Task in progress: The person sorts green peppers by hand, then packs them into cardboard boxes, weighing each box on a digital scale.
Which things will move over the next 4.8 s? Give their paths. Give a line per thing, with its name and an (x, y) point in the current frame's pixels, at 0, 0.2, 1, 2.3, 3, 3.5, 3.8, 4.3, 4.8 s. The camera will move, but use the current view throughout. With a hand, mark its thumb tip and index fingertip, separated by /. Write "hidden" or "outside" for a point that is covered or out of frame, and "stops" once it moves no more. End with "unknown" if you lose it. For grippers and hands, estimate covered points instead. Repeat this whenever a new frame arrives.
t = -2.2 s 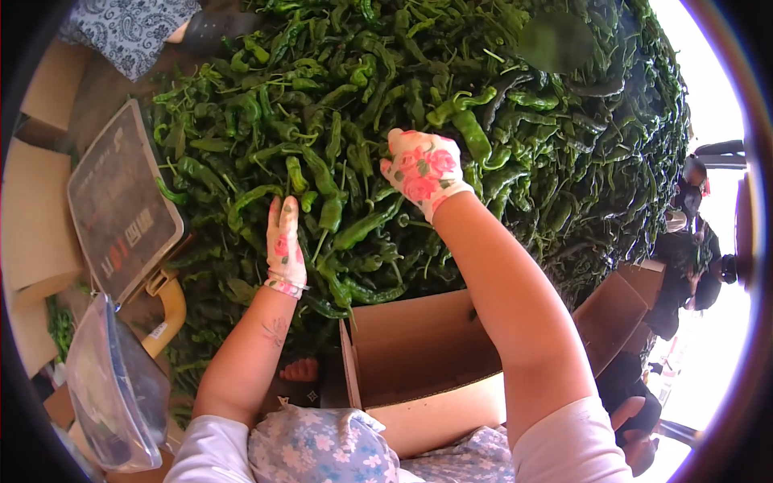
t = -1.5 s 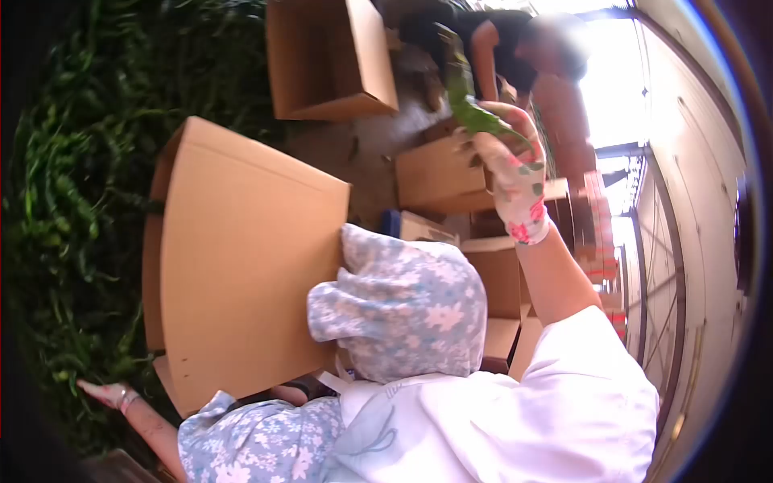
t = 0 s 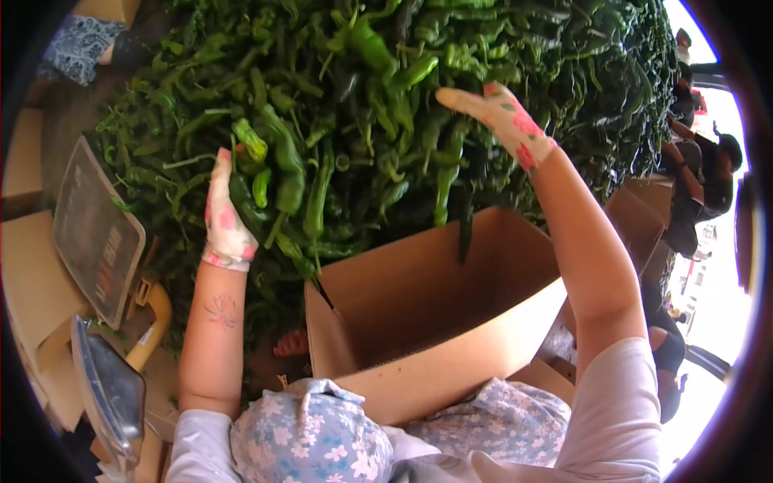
open cardboard packing box: (429, 316) (429, 316) (429, 316) (429, 316) (429, 316) (429, 316) (429, 316) (429, 316) (446, 308)
large bunch of green peppers: (350, 163) (346, 148) (467, 259) hidden hidden hidden hidden hidden hidden
large bunch of green peppers: hidden hidden hidden (312, 179) (300, 170) (306, 160) (353, 214) (401, 233) (487, 296)
left hand: (220, 151)/(251, 137) (223, 142)/(251, 130) (431, 321)/(437, 257) (228, 218)/(223, 227) (213, 189)/(233, 187) (215, 193)/(245, 179) (326, 280)/(339, 226) (386, 213)/(396, 198) (478, 344)/(485, 285)
right hand: (445, 90)/(472, 101) (436, 92)/(471, 96) (515, 283)/(492, 249) (374, 95)/(418, 95) (353, 98)/(389, 103) (388, 139)/(390, 131) (436, 268)/(420, 195) (437, 261)/(447, 232) (535, 227)/(540, 219)

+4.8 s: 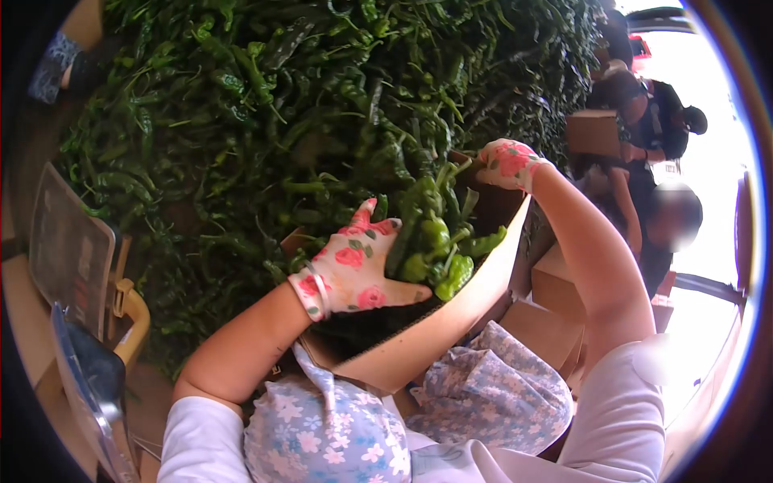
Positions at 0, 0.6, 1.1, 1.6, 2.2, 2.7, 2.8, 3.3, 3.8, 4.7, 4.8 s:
open cardboard packing box: (417, 290) (467, 290) (477, 282) (551, 259) (543, 386) (525, 380) stops
handful of green peppers: hidden hidden hidden hidden hidden hidden hidden hidden (362, 181) (530, 165) (639, 255)
left hand: (428, 296)/(426, 233) (558, 389)/(562, 375) (469, 251)/(435, 235) (640, 243)/(624, 228) (594, 367)/(587, 358) (605, 332)/(583, 321) (588, 293)/(562, 279) (393, 269)/(376, 265) (361, 222)/(383, 196) (541, 224)/(535, 176) (633, 307)/(635, 257)
right hand: (483, 179)/(489, 172) (562, 276)/(568, 279) (560, 298)/(557, 296) (582, 323)/(578, 331) (563, 441)/(560, 448) (573, 447)/(575, 442) (578, 446)/(583, 438) (551, 405)/(561, 394) (591, 388)/(599, 372) (583, 427)/(595, 417) (585, 438)/(598, 430)

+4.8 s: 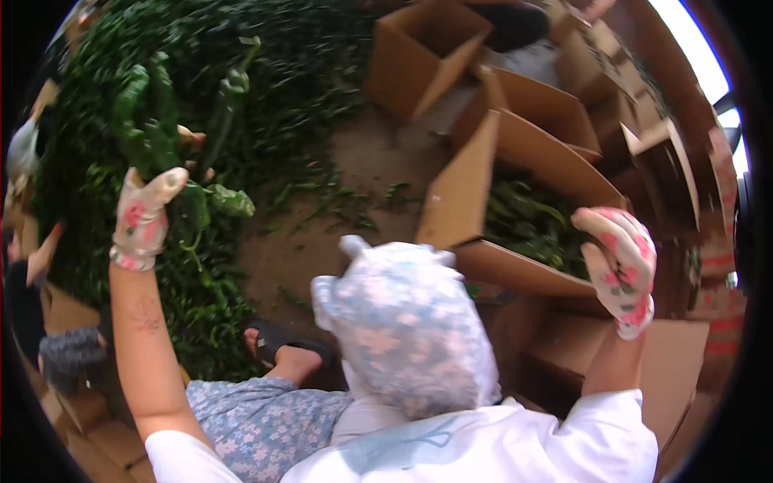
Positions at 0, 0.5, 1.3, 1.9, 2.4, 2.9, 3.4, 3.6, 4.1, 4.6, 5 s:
open cardboard packing box: (519, 211) (519, 211) (523, 214) (511, 217) (528, 221) (530, 221) (518, 220) (559, 207) (674, 288) (662, 273) hidden
handful of green peppers: (181, 133) (581, 256) hidden hidden hidden hidden hidden hidden hidden hidden hidden
a few dark green peppers: hidden hidden hidden (559, 238) (556, 225) (566, 5) hidden hidden hidden hidden hidden
left hand: (182, 171)/(189, 132) (572, 178)/(568, 144) (486, 183)/(456, 184) (483, 191)/(451, 189) (488, 193)/(454, 192) (495, 194)/(463, 198) (476, 185)/(450, 188) (547, 184)/(521, 191) (694, 312)/(676, 313) (583, 295)/(566, 270) (153, 429)/(139, 427)
right hand: (589, 249)/(590, 223) (667, 302)/(672, 288) (620, 253)/(621, 261) (580, 254)/(576, 220) (578, 232)/(573, 214) (592, 46)/(598, 12) (621, 250)/(620, 245) (674, 236)/(670, 227) (718, 278)/(723, 271) (707, 281)/(707, 276) (699, 212)/(706, 177)

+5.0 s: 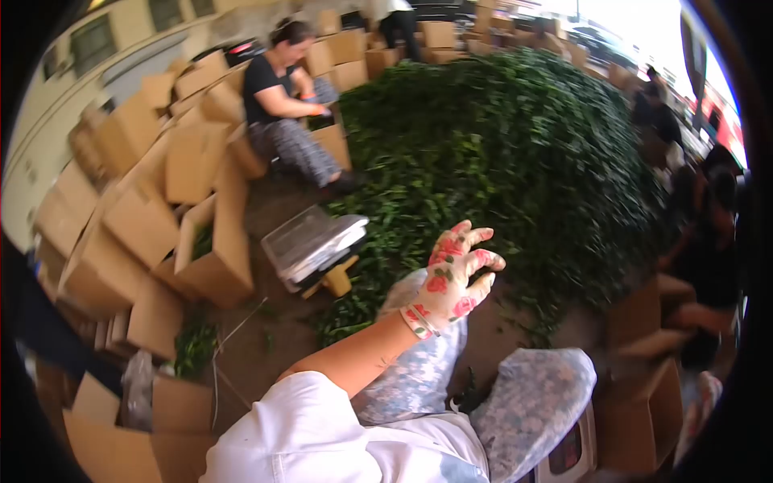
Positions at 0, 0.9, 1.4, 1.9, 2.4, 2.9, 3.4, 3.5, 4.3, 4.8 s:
empty cardboard box: (133, 453) (133, 453) (108, 439) (422, 175) (592, 264) (643, 301) (663, 317) stops
cardboard box of pepper scraps: (151, 405) (151, 405) (151, 405) (151, 405) (151, 405) (163, 390) (198, 353) (198, 350) (206, 381) (200, 372)
clear plastic bag: (138, 389) (138, 389) (138, 389) (138, 389) (138, 389) (158, 378) (210, 314) (208, 316) (187, 378) (179, 346)
left hand: (486, 279)/(488, 269) (287, 438)/(279, 432) (58, 388)/(48, 366) (145, 345)/(121, 329) (170, 393)/(155, 388) (182, 388)/(178, 389) (234, 326)/(229, 322) (235, 329)/(224, 322) (213, 404)/(213, 397) (184, 340)/(186, 339)

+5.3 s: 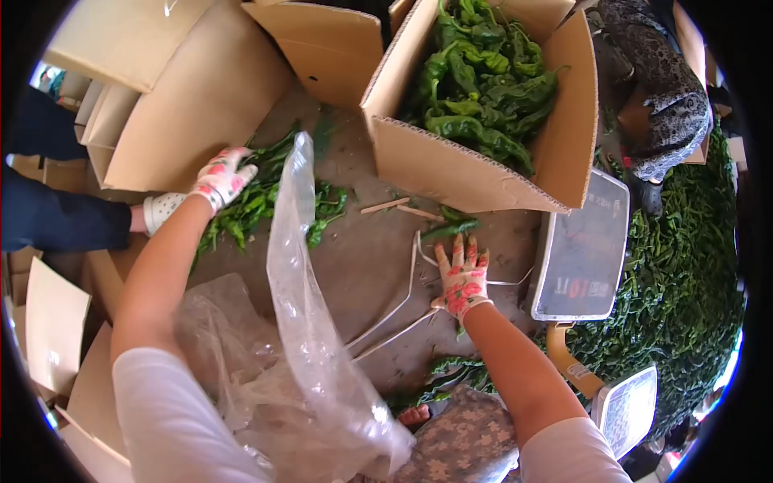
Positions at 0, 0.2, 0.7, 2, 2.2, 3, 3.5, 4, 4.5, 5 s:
small heap of loose green peppers: (266, 193) (282, 192) hidden (418, 243) (417, 272) (465, 406) (465, 406) (460, 393) (504, 405) (538, 411)
white plastic strap: (414, 260) (414, 260) (414, 260) (414, 260) (431, 271) (502, 320) (525, 331) (524, 330) (512, 340) (496, 351)
left hand: (254, 171)/(247, 156) (272, 166)/(258, 165) (193, 233)/(179, 234) (349, 169)/(346, 139) (388, 243)/(384, 211) (459, 256)/(456, 240) (324, 277)/(320, 253) (417, 320)/(407, 302) (551, 403)/(551, 383) (546, 388)/(554, 370)
right hand: (436, 304)/(441, 244) (435, 306)/(440, 246) (445, 292)/(441, 242) (438, 303)/(439, 245) (440, 303)/(441, 252) (539, 422)/(544, 405) (529, 423)/(532, 413) (521, 409)/(534, 394) (553, 417)/(543, 404) (619, 401)/(618, 390)

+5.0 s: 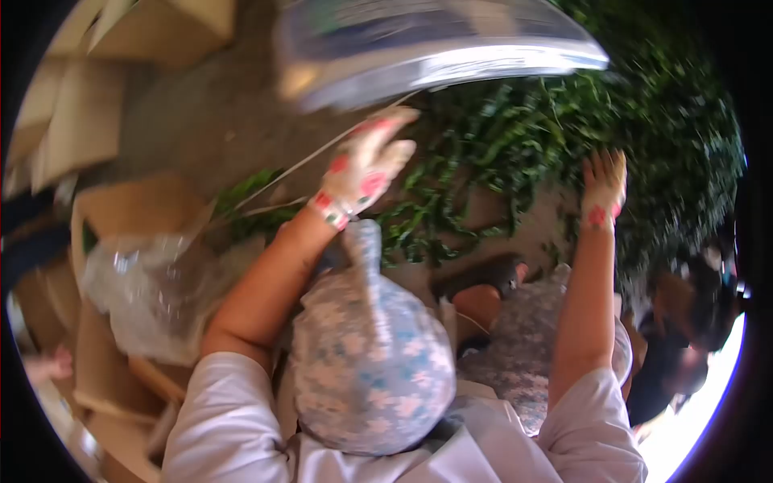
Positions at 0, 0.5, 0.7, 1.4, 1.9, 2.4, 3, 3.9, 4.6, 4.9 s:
empty cardboard box: (585, 317) (585, 317) (585, 317) (585, 317) (585, 317) (585, 317) (585, 317) (585, 317) (585, 317) (574, 338)
small green pepper piece: hidden hidden hidden hidden (339, 335) (339, 335) (322, 325) (290, 302) (440, 280) (434, 275)
left hand: (399, 150)/(398, 118) (289, 247)/(277, 232) (239, 262)/(226, 256) (282, 278)/(273, 265) (325, 342)/(308, 330) (244, 229)/(234, 211) (358, 188)/(347, 173) (303, 301)/(288, 291) (414, 288)/(426, 256) (423, 280)/(425, 257)
right hand: (622, 158)/(613, 148) (502, 257)/(499, 241) (497, 266)/(492, 251) (474, 271)/(473, 258) (459, 289)/(456, 276) (341, 235)/(330, 222) (412, 159)/(404, 150) (482, 287)/(480, 267) (616, 303)/(619, 289) (608, 372)/(605, 383)

